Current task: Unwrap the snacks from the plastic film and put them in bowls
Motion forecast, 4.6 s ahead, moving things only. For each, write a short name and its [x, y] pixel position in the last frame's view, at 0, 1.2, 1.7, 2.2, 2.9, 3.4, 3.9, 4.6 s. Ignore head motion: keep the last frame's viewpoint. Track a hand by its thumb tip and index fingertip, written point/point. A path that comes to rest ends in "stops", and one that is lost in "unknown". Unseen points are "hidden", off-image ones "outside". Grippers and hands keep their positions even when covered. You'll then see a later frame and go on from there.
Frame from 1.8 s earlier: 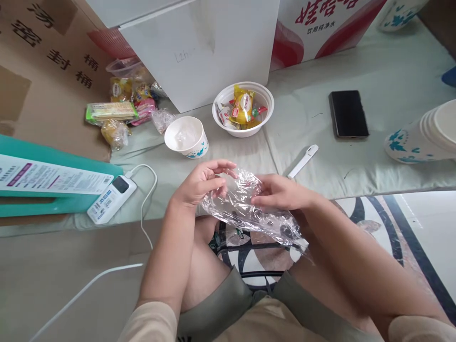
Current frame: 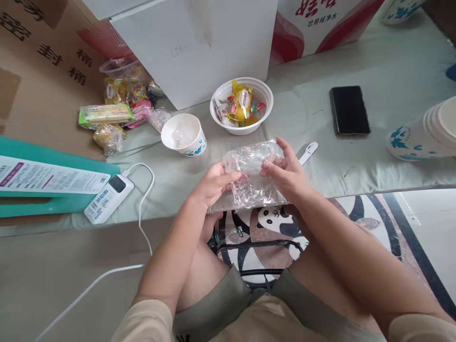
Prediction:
clear plastic film: [253, 174] [248, 177] [165, 139] [198, 138] [194, 133] [194, 133] hidden hidden
clear plastic film: [159, 119] [159, 119] [159, 119] [159, 119] [159, 118] [137, 120] [245, 173] [240, 166]
small round pastry packet: [159, 120] [159, 120] [159, 120] [159, 120] [149, 121] [141, 122] [250, 174] [242, 168]
left hand: [242, 173]/[236, 161] [256, 183]/[251, 168] [167, 142]/[163, 138] [204, 141]/[204, 142] [169, 124]/[167, 117] [131, 131]/[115, 125] [235, 163]/[226, 160] [221, 163]/[213, 164]
right hand: [263, 163]/[269, 140] [252, 175]/[255, 177] [261, 174]/[257, 176] [263, 178]/[256, 180] [255, 182]/[249, 184] [254, 182]/[249, 184] [253, 181]/[252, 166] [270, 159]/[264, 160]

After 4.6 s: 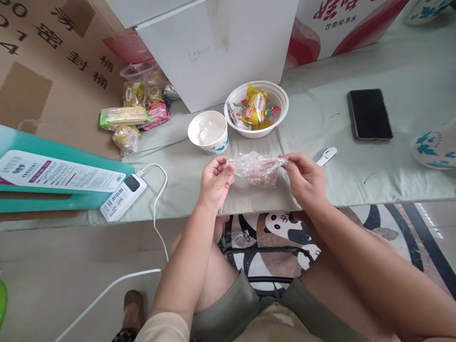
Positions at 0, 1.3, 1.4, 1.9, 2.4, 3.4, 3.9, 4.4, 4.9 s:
clear plastic film: [256, 168] [256, 175] [259, 172] [255, 173] [261, 177] [259, 180] [240, 176] [247, 181] [240, 190]
small round pastry packet: [259, 171] [246, 173] [247, 170] [246, 177] [250, 183] [275, 173] [309, 141] [275, 106] [268, 107]
left hand: [238, 165]/[228, 166] [226, 161]/[224, 161] [240, 172]/[232, 162] [230, 168]/[230, 175] [242, 174]/[235, 167] [225, 166]/[228, 170] [209, 158]/[206, 166] [222, 159]/[217, 166] [231, 161]/[228, 167]
right hand: [285, 163]/[279, 162] [300, 154]/[288, 151] [284, 163]/[282, 144] [283, 170]/[280, 155] [269, 197]/[267, 196] [275, 167]/[270, 165] [305, 138]/[303, 138] [268, 103]/[266, 100] [266, 187]/[266, 168]

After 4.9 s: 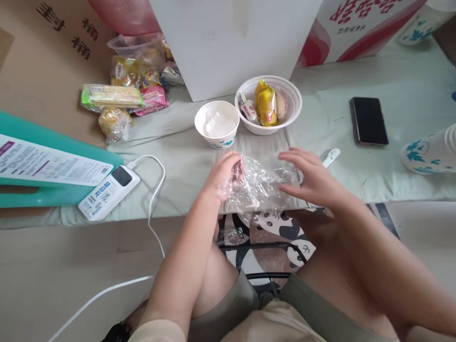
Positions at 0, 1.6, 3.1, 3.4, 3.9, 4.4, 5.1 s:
clear plastic film: [255, 186] [282, 183] [287, 178] [287, 178] [287, 180] [285, 178] [260, 208]
left hand: [243, 156]/[239, 162] [247, 154]/[238, 156] [237, 168]/[232, 149] [247, 169]/[238, 162] [241, 169]/[234, 164] [222, 149]/[229, 160] [240, 169]/[242, 150]
right hand: [282, 184]/[280, 165] [314, 163]/[317, 153] [338, 149]/[324, 153] [343, 147]/[327, 152] [333, 161]/[335, 160] [348, 152]/[327, 163] [266, 208]/[276, 212]

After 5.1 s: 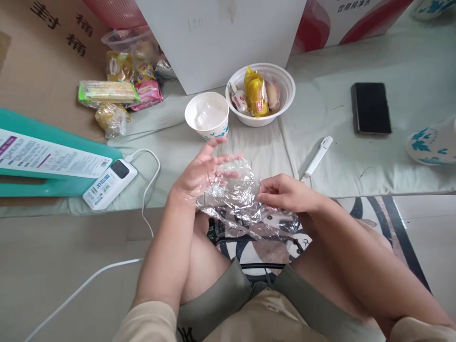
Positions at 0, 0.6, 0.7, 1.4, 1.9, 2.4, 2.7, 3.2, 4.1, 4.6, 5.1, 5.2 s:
clear plastic film: [244, 199] [257, 156] [259, 151] [270, 200] [263, 169] [259, 175] [245, 177] [247, 176] [219, 135] [205, 115] stops
green-edged cracker packets: [108, 92] [108, 92] [108, 92] [108, 92] [108, 92] [108, 92] [108, 92] [108, 92] [108, 92] [103, 90] [85, 70] [68, 56]
clear plastic film: [108, 92] [108, 92] [108, 92] [108, 92] [108, 92] [108, 92] [108, 92] [108, 92] [108, 92] [103, 90] [85, 70] [68, 56]
left hand: [221, 161]/[229, 143] [242, 166]/[209, 133] [243, 176]/[225, 138] [255, 187]/[249, 172] [254, 170]/[249, 171] [245, 171]/[239, 172] [238, 170]/[227, 146] [248, 182]/[246, 168] unknown
right hand: [251, 200]/[262, 204] [280, 171]/[296, 134] [280, 184]/[282, 158] [290, 177]/[292, 172] [273, 169]/[272, 179] [278, 167]/[276, 168] [263, 173]/[275, 175] [249, 180]/[251, 180] [259, 175]/[255, 173] [255, 176]/[252, 178] stops

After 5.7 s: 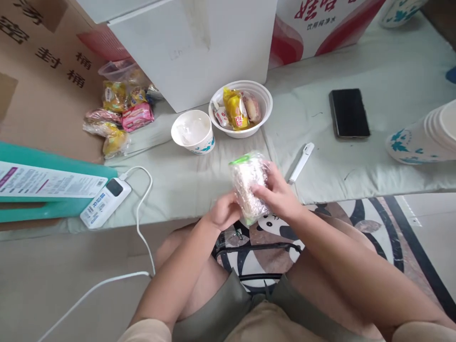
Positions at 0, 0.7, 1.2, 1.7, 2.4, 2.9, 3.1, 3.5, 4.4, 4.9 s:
green-edged cracker packets: [250, 187] [235, 186] [224, 163] [247, 175] [234, 174] [246, 182] [261, 177] [302, 57] [233, 87] [236, 92]
clear plastic film: [250, 187] [239, 170] [231, 180] [263, 149] [249, 173] [246, 160] [234, 164] [238, 170] [229, 170] [231, 170]
left hand: [244, 189]/[260, 178] [230, 174]/[248, 180] [215, 154]/[234, 161] [261, 196]/[241, 157] [219, 162]/[241, 164] [228, 166]/[245, 158] [213, 163]/[225, 154] [213, 160]/[220, 166] [210, 159]/[217, 169] [210, 157]/[216, 167]
right hand: [250, 183]/[252, 163] [266, 164]/[270, 159] [247, 201]/[245, 204] [245, 188]/[252, 182] [279, 168]/[280, 160] [244, 187]/[246, 174] [251, 179]/[251, 168] [281, 80]/[289, 72] [227, 92]/[235, 87] [229, 87]/[228, 79]

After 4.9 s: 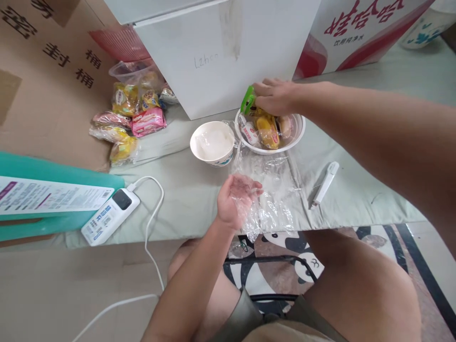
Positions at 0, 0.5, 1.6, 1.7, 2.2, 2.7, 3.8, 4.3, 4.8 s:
green-edged cracker packets: [262, 105] [273, 100] stops
clear plastic film: [265, 193] [283, 193] [279, 203] [278, 197] [274, 199] [280, 194] [284, 193] stops
left hand: [233, 172]/[244, 186] [231, 171]/[244, 183] [235, 190]/[229, 190] [225, 188]/[218, 187] [236, 186]/[226, 176] [235, 195]/[231, 187] [240, 192]/[234, 193] [235, 185]/[224, 185] [233, 190]/[219, 174]
right hand: [255, 99]/[253, 91] [330, 207]/[298, 181] [323, 187]/[311, 183] [331, 180]/[320, 176] [322, 182]/[313, 183] [331, 178]/[322, 180] [339, 173]/[330, 174] [339, 173]/[331, 175] [337, 173]/[332, 171]

